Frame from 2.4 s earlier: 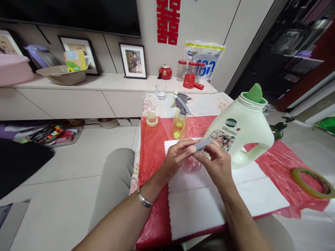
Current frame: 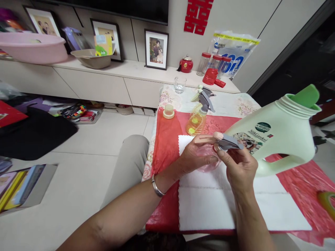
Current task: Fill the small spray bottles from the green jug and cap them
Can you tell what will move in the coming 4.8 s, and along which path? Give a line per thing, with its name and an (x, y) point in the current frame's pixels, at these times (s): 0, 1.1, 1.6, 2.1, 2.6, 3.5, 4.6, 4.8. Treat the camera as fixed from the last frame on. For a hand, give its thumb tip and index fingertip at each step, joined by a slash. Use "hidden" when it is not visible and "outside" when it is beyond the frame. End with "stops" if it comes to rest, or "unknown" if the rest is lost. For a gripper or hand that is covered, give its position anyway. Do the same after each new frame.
left hand: (226, 160)/(224, 143) (222, 160)/(218, 142) (219, 160)/(220, 143) stops
right hand: (217, 152)/(223, 142) (217, 151)/(222, 142) (217, 151)/(222, 145) (218, 150)/(222, 145) (219, 149)/(221, 145) (220, 149)/(221, 143) (218, 150)/(216, 145) (217, 150)/(217, 146)

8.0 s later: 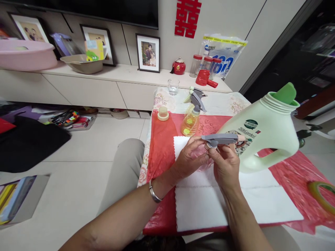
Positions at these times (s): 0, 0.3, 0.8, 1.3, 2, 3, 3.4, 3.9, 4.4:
pink translucent bottle: (203, 157) (203, 157) (203, 157) (203, 157) (203, 156) (204, 154) (205, 151) (213, 161) (221, 175)
gray spray head with pink nozzle: (221, 139) (222, 140) (220, 139) (221, 139) (221, 139) (223, 140) (226, 134) (243, 149) (259, 171)
left hand: (212, 155)/(211, 143) (212, 156)/(211, 142) (212, 156)/(212, 142) (212, 156)/(212, 142) (211, 155)/(211, 143) (211, 171)/(200, 133) (214, 169)/(200, 132) (219, 187)/(211, 139) (220, 194)/(224, 157)
right hand: (209, 149)/(211, 144) (211, 149)/(210, 146) (210, 149)/(210, 146) (209, 149)/(210, 144) (210, 150)/(209, 146) (210, 149)/(206, 145) (206, 160)/(210, 137) (217, 175)/(215, 150) (212, 182)/(217, 163)

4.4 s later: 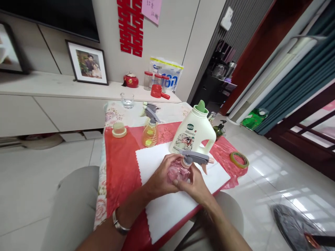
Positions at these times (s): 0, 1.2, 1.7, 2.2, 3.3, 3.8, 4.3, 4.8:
pink translucent bottle: (179, 171) (228, 145) (226, 142) stops
gray spray head with pink nozzle: (196, 158) (247, 135) (238, 133) stops
yellow ribbed bottle: (150, 135) (150, 135) (150, 135) (150, 135) (150, 132) (156, 152) (157, 164) (162, 168)
gray spray head with pale green nozzle: (152, 115) (152, 115) (152, 115) (152, 115) (151, 115) (156, 129) (159, 143) (160, 147)
left hand: (182, 187)/(180, 156) (178, 173)/(183, 163) (177, 171)/(182, 163) (177, 171)/(182, 165) (157, 140)/(142, 125) (161, 158)/(151, 144) (163, 170)/(152, 153) (162, 177)/(159, 159)
right hand: (174, 179)/(177, 163) (231, 139)/(235, 141) (226, 136)/(230, 138) (224, 142)/(225, 143) (217, 143)/(215, 139) (224, 142)/(223, 139) (191, 172)/(183, 165) (157, 182)/(159, 152)

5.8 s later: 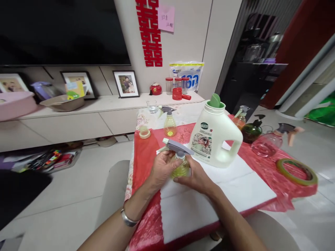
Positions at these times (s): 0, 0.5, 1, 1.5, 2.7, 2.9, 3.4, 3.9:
gray spray head with pale green nozzle: (178, 148) (180, 147) (181, 156) (183, 143) (160, 140) stops
left hand: (183, 160)/(181, 150) (176, 158)/(181, 152) (183, 165)/(185, 150) (186, 152)/(179, 142) (163, 150)/(162, 152) (173, 165)/(171, 151) (187, 178)/(176, 155) (187, 178)/(176, 156)
right hand: (174, 178)/(176, 156) (176, 177)/(177, 156) (176, 177)/(176, 158) (176, 178)/(176, 155) (176, 177)/(180, 154) (174, 176)/(181, 154) (231, 163)/(235, 155) (224, 151)/(229, 149)

